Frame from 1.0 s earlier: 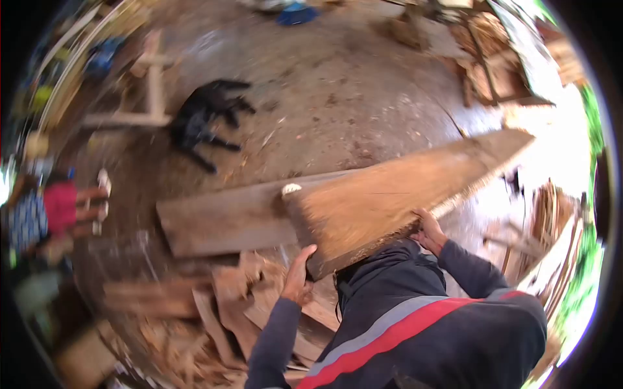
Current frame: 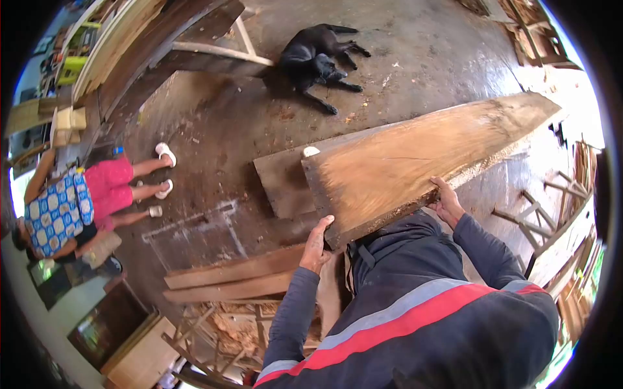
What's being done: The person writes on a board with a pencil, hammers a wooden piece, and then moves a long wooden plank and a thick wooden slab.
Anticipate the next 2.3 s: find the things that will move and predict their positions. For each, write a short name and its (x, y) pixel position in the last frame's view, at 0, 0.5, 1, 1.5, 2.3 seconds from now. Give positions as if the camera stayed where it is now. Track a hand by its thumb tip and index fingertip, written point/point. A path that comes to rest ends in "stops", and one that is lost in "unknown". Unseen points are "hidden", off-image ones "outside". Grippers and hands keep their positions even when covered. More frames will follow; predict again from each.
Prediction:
thick wooden slab: (419, 163) (368, 153) (329, 157) (320, 153) (354, 160)
left hand: (332, 216)/(339, 215) (260, 212)/(270, 210) (249, 204)/(258, 204) (251, 191)/(256, 191) (267, 198)/(272, 207)
right hand: (433, 175)/(430, 177) (365, 178)/(368, 181) (328, 176)/(334, 178) (317, 165)/(327, 168) (324, 183)/(340, 194)

